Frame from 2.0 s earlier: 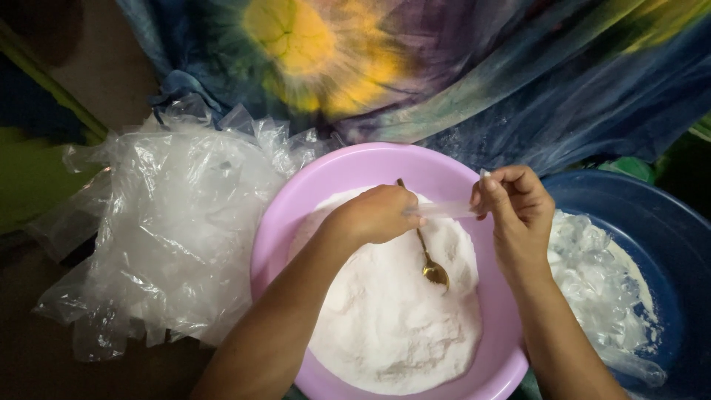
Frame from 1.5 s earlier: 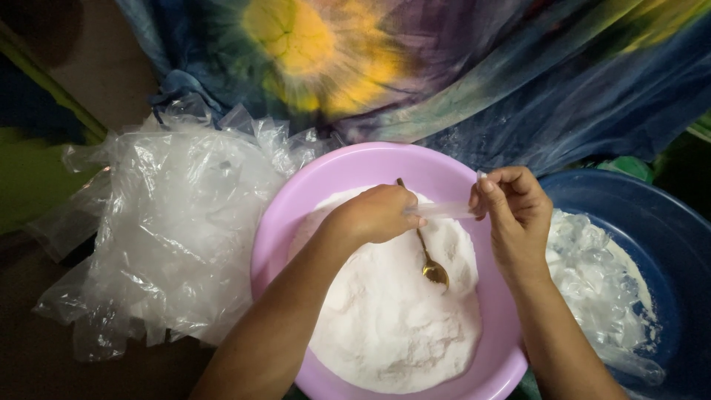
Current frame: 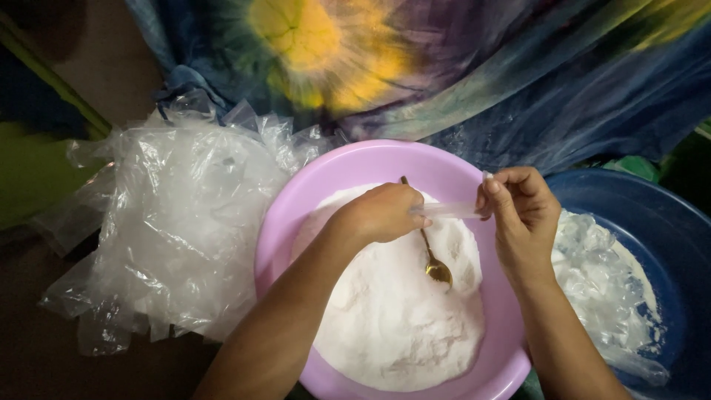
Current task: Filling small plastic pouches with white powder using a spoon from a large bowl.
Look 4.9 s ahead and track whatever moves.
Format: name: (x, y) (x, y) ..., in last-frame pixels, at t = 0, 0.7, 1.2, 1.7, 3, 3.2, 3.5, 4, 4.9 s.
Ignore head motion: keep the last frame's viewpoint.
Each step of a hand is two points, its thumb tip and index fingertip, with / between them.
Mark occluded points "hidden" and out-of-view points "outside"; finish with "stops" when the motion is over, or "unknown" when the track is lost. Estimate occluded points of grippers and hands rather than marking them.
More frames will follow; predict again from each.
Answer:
small clear plastic pouch: (448, 209) (452, 207) (450, 207) (451, 207) (426, 183) (425, 180) (424, 175) (426, 176) (441, 189)
left hand: (421, 222)/(416, 218) (424, 218)/(426, 211) (425, 218)/(430, 209) (425, 220)/(428, 211) (392, 178)/(395, 180) (397, 176)/(399, 173) (400, 168)/(403, 168) (403, 170)/(406, 169) (443, 172)/(452, 173)
right hand: (490, 178)/(491, 182) (494, 177)/(496, 180) (496, 177)/(500, 179) (495, 178)/(499, 180) (460, 196)/(455, 206) (459, 196)/(455, 210) (456, 196)/(454, 210) (456, 195)/(453, 208) (437, 219)/(450, 244)

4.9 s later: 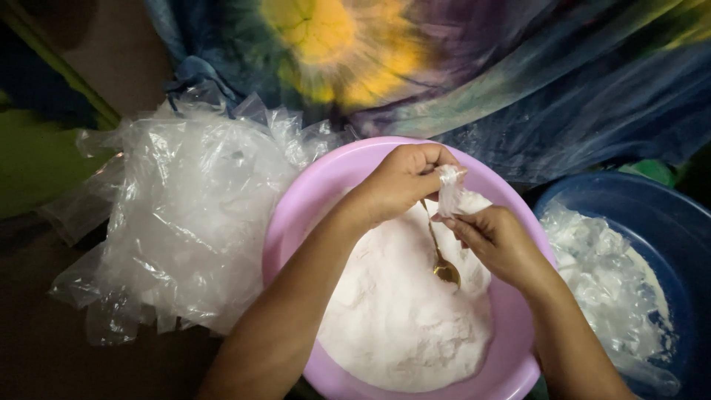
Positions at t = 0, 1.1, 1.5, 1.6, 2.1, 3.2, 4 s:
small clear plastic pouch: (449, 189) (448, 187) (448, 188) (447, 187) (456, 203) (462, 187) hidden
left hand: (452, 172)/(461, 173) (453, 174)/(465, 174) (450, 175)/(462, 175) (450, 175)/(462, 176) (452, 204)/(463, 205) (456, 191)/(462, 181) (437, 155)/(435, 153)
right hand: (443, 220)/(457, 245) (441, 221)/(456, 246) (442, 221)/(454, 243) (443, 221)/(455, 242) (464, 204)/(463, 218) (466, 199)/(470, 198) (620, 212)/(629, 203)

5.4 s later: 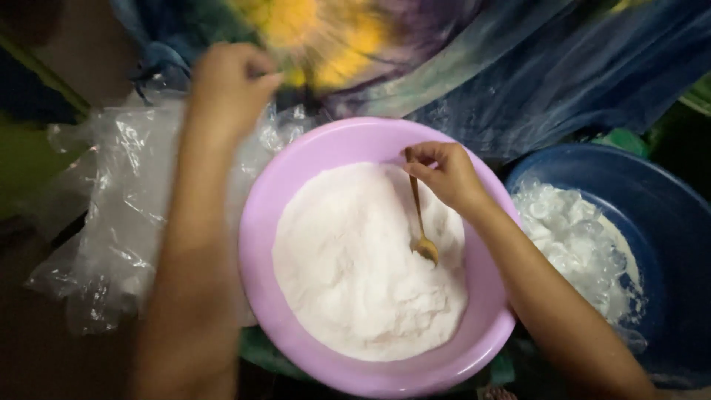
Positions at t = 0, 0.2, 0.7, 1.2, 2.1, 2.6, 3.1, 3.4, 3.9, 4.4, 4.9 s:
gold metal spoon: (419, 211) (424, 207) (424, 211) (427, 210) (420, 189) (425, 188) (424, 187) (424, 189) (421, 189) (415, 181) (459, 156)
small clear plastic pouch: hidden hidden hidden (209, 100) (389, 142) (381, 144) (386, 151) (414, 166) (408, 160) (361, 133) (387, 169)
left hand: (279, 81)/(273, 71) (198, 122)/(216, 110) (213, 135)/(209, 141) (190, 55)/(181, 67) (369, 130)/(374, 130) (363, 127)/(357, 125) (348, 121)/(319, 78) (420, 164)/(407, 157) (394, 153)/(394, 145) (350, 131)/(359, 129) (371, 156)/(378, 145)
right hand: (404, 165)/(404, 161) (414, 157)/(417, 162) (412, 167)/(408, 173) (411, 168)/(412, 174) (415, 167)/(414, 138) (416, 155)/(419, 148) (422, 148)/(423, 158) (420, 153)/(422, 162) (424, 153)/(425, 158) (437, 144)/(430, 153) (523, 103)/(501, 119)

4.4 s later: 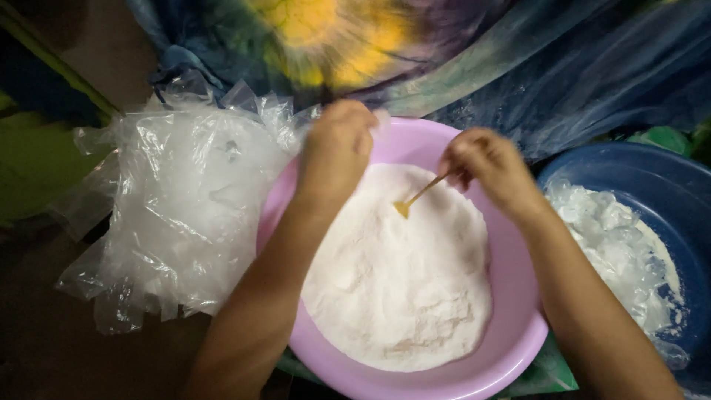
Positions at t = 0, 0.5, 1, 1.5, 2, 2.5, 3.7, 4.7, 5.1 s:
gold metal spoon: (434, 182) (483, 156) (512, 172) (508, 207) (448, 209) (457, 201) (474, 205) (525, 194) (466, 193)
small clear plastic pouch: (378, 131) (405, 168) (436, 175) (448, 181) (420, 171) (426, 172) (422, 175) (439, 193) (430, 186)
left hand: (367, 129)/(376, 127) (389, 155)/(396, 143) (420, 174)/(428, 155) (433, 179)/(439, 162) (401, 164)/(410, 147) (409, 166)/(418, 157) (410, 174)/(417, 163) (429, 196)/(434, 194) (412, 186)/(429, 173)
right hand: (458, 142)/(451, 151) (553, 97)/(528, 115) (603, 118)/(578, 140) (560, 140)/(554, 164) (437, 166)/(435, 164) (437, 173)/(438, 175) (502, 164)/(490, 176) (578, 162)/(564, 178) (476, 181)/(477, 183)

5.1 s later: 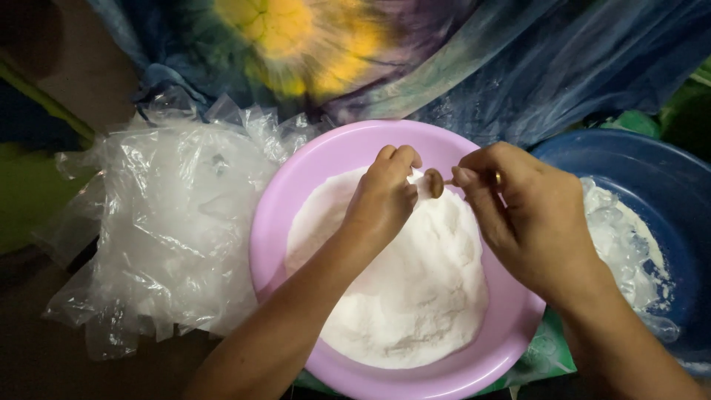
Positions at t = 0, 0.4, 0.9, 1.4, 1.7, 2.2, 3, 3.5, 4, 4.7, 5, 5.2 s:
gold metal spoon: (455, 181) (501, 188) (513, 202) (459, 175) (483, 196) (458, 223) stops
small clear plastic pouch: (420, 184) (411, 176) (409, 179) (413, 183) (408, 175) (417, 168) (456, 143) (416, 184) (437, 182) (429, 158) (432, 171) (428, 173)
left hand: (403, 186)/(418, 172) (399, 173)/(409, 158) (405, 178)/(412, 162) (407, 185)/(416, 169) (410, 169)/(413, 154) (419, 146)/(400, 131) (439, 173)/(439, 199) (395, 154)/(393, 156) (430, 183)/(433, 173) (424, 164)/(428, 158) (434, 163)/(433, 181) (433, 164)/(436, 185)
right hand: (464, 173)/(465, 175) (542, 146)/(538, 142) (577, 150)/(572, 160) (537, 120)/(536, 131) (537, 135)/(532, 141) (447, 176)/(453, 161) (529, 84)/(523, 75) (476, 219)/(471, 216) (467, 143)/(471, 140) (438, 175)/(438, 173) (439, 169)/(440, 166) (436, 175)/(437, 172)

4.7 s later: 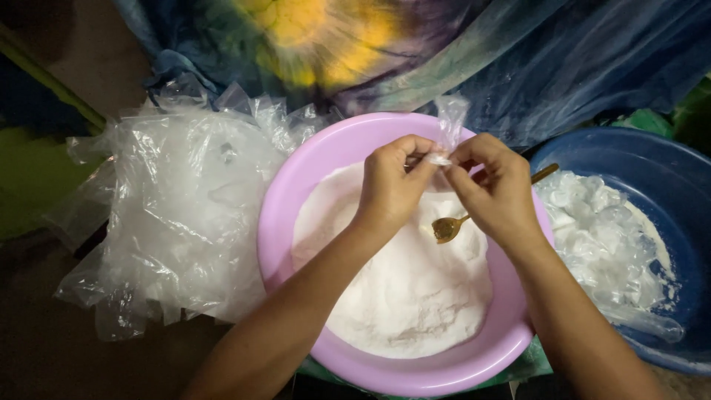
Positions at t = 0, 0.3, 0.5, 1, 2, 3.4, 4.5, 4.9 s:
small clear plastic pouch: (443, 150) (445, 163) (442, 165) (636, 198) hidden (668, 227) stops
small clear plastic pouch: hidden hidden hidden hidden hidden (477, 113) (418, 85) (448, 104)
left hand: (436, 157)/(440, 151) (446, 156)/(444, 175) (445, 156)/(447, 179) (297, 138)/(305, 116) (245, 156)/(240, 163) (405, 171)/(405, 162) (363, 80)/(359, 84) (421, 111)/(413, 111)
right hand: (449, 169)/(449, 167) (450, 162)/(451, 160) (447, 168)/(449, 166) (651, 201)/(642, 215) (583, 200)/(584, 163) (522, 75)/(523, 86) (511, 92)/(532, 78) (422, 123)/(426, 108)

